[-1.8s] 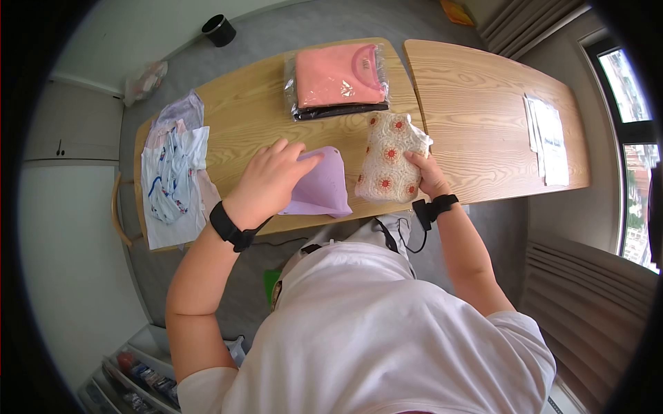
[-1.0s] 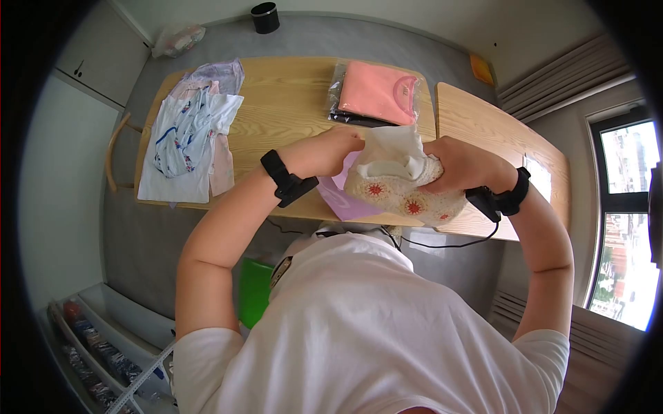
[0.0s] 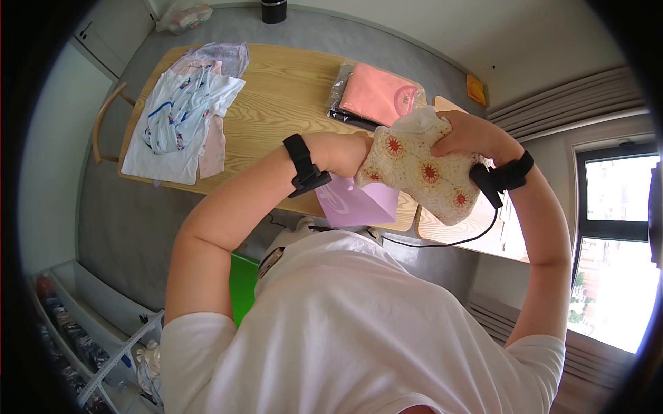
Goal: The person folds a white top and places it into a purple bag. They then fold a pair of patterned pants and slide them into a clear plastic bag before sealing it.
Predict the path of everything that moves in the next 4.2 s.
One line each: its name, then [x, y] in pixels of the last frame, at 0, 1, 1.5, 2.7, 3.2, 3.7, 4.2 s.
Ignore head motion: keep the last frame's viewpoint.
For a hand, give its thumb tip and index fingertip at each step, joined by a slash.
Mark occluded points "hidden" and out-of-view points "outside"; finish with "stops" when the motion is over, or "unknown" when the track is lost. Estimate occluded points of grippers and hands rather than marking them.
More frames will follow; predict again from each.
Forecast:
cream crochet top with red flowers: [423, 166] [380, 205] [335, 161] [369, 196] [370, 212] [362, 187] [349, 188]
purple plastic bag: [357, 200] [308, 116] [393, 67] [328, 147] [330, 170] [290, 171] [275, 170]
left hand: [369, 172]/[388, 162] [393, 149]/[401, 140] [423, 186]/[445, 184] [307, 162]/[302, 172] [304, 191]/[300, 198] [308, 186]/[300, 191] [331, 177]/[320, 186]
right hand: [437, 155]/[425, 135] [367, 174]/[366, 156] [380, 163]/[389, 145] [403, 160]/[382, 161] [402, 176]/[385, 180] [376, 212]/[398, 150] [359, 193]/[358, 188]

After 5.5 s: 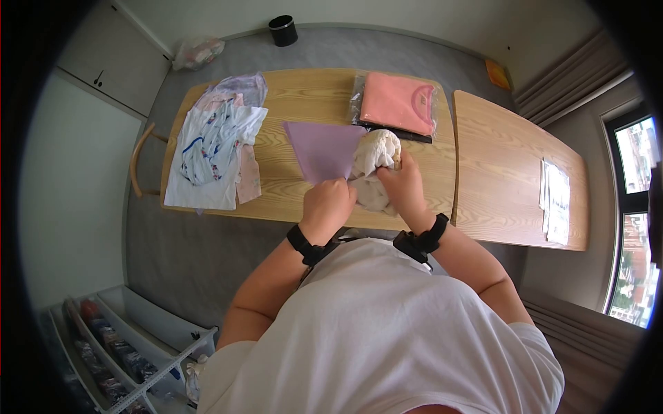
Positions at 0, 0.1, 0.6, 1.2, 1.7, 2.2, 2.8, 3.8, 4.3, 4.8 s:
cream crochet top with red flowers: [375, 166] [372, 160] [381, 166] [370, 178] [353, 167] [383, 158] hidden hidden hidden hidden
purple plastic bag: [325, 150] [328, 149] [339, 184] [371, 185] [360, 178] [396, 175] [409, 169] [391, 171] [387, 190] [386, 189]
left hand: [350, 187]/[341, 196] [354, 187]/[346, 194] [379, 200]/[370, 209] [348, 190]/[349, 204] [357, 182]/[360, 200] [360, 162]/[354, 125] [363, 143]/[356, 144] [363, 171]/[355, 161] [379, 215]/[384, 190] [378, 216]/[379, 189]
right hand: [381, 167]/[390, 156] [377, 169]/[388, 161] [380, 184]/[383, 176] [392, 201]/[388, 183] [397, 189]/[401, 183] [441, 168]/[442, 168] [474, 158]/[480, 143] [427, 169]/[422, 169] [397, 194]/[400, 177] [383, 197]/[385, 178]

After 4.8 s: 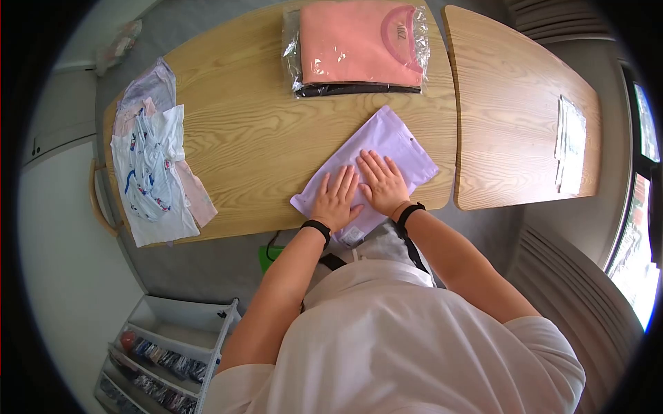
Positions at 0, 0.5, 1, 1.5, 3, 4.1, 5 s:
purple plastic bag: [365, 172] [366, 176] [370, 179] [393, 247] [407, 343] [400, 328] [402, 330]
left hand: [360, 206]/[355, 174] [361, 206]/[356, 174] [360, 206]/[356, 175] [333, 285]/[290, 278] [404, 343]/[404, 343] [381, 327]/[378, 328] [400, 329]/[399, 332]
right hand: [362, 185]/[361, 158] [363, 185]/[363, 158] [426, 168]/[423, 166] [441, 255]/[436, 246] [434, 327]/[441, 324] [432, 318]/[440, 315] [425, 319]/[432, 316]

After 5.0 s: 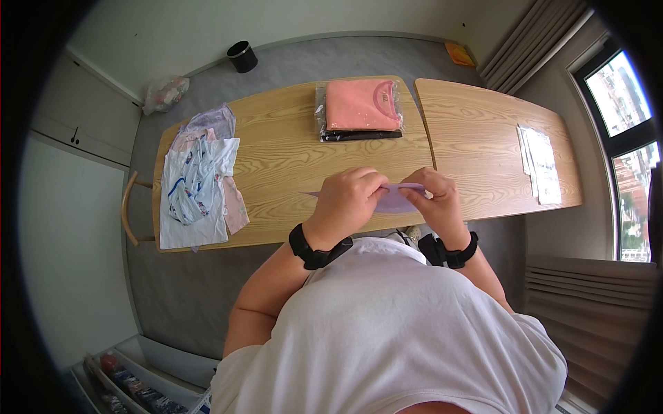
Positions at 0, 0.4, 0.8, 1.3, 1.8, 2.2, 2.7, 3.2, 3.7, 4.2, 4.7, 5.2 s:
purple plastic bag: [387, 199] [390, 200] [390, 197] [389, 198] [387, 196] [389, 195] [390, 189] [393, 193] [395, 192] [400, 191] [397, 203] [397, 200]
left hand: [385, 191]/[382, 185] [367, 193]/[363, 188] [375, 191]/[373, 187] [355, 189]/[353, 181] [363, 191]/[357, 186] [356, 189]/[351, 182] [358, 186]/[353, 181] [362, 189]/[359, 182] [344, 191]/[341, 183] [344, 192]/[343, 185] [358, 202]/[353, 196] [365, 198]/[359, 192]
right hand: [402, 193]/[404, 185] [412, 190]/[415, 183] [410, 189]/[412, 182] [413, 186]/[417, 180] [413, 186]/[415, 180] [418, 183]/[420, 178] [421, 178]/[423, 174] [419, 182]/[421, 176] [432, 177]/[434, 173] [443, 177]/[445, 170] [428, 192]/[429, 187] [428, 190]/[429, 186]

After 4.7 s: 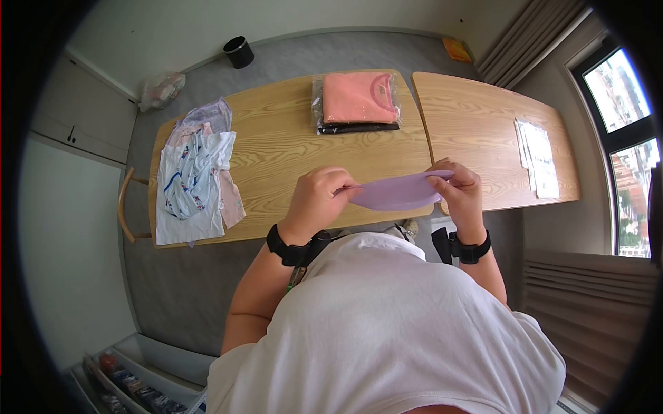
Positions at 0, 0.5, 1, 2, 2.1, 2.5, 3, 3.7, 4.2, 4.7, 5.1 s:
purple plastic bag: [396, 193] [396, 190] [394, 191] [463, 106] [462, 112] stops
light blue patterned pants: [193, 174] [193, 174] [193, 174] [193, 174] [193, 174] [193, 174] [193, 174] [190, 161] [191, 150] [267, 133] [287, 150]
left hand: [356, 191]/[351, 185] [363, 187]/[357, 180] [362, 186]/[359, 180] [326, 177]/[327, 168] [326, 188]/[327, 181] [286, 208]/[285, 202] [207, 191]/[198, 185] [181, 155]/[181, 157] [179, 138]/[184, 135] [212, 106]/[216, 104] [228, 157]/[231, 154]
right hand: [426, 181]/[428, 176] [426, 179]/[428, 175] [425, 181]/[427, 176] [476, 118]/[470, 119] [470, 126]/[464, 126] [436, 149]/[431, 150] [408, 148]/[404, 150] [355, 152]/[352, 154] [250, 155]/[249, 120] [328, 93]/[324, 93] [348, 153]/[348, 147]

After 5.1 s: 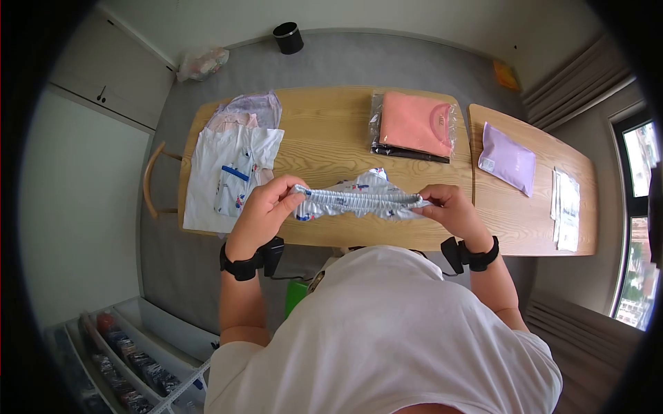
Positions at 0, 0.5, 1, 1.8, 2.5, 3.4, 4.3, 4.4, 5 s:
light blue patterned pants: [363, 197] [340, 182] [330, 172] [330, 172] [330, 172] [330, 172] [330, 172] [330, 172] hidden
light blue patterned pants: [234, 186] [234, 186] [234, 186] [238, 163] [347, 226] [374, 220] [338, 217] [332, 196] [331, 184]
left hand: [302, 193]/[304, 189] [304, 143]/[305, 143] [255, 166]/[243, 158] [196, 167]/[200, 157] [299, 225]/[306, 182] [322, 219]/[314, 202] [295, 213]/[291, 199] [294, 180]/[289, 170] [303, 147]/[295, 148]
right hand: [417, 207]/[417, 200] [374, 140]/[374, 136] [370, 204]/[368, 204] [330, 180]/[329, 166] [402, 202]/[382, 191] [430, 184]/[446, 172] [392, 193]/[389, 178] [373, 164]/[371, 150] [343, 140]/[350, 132]

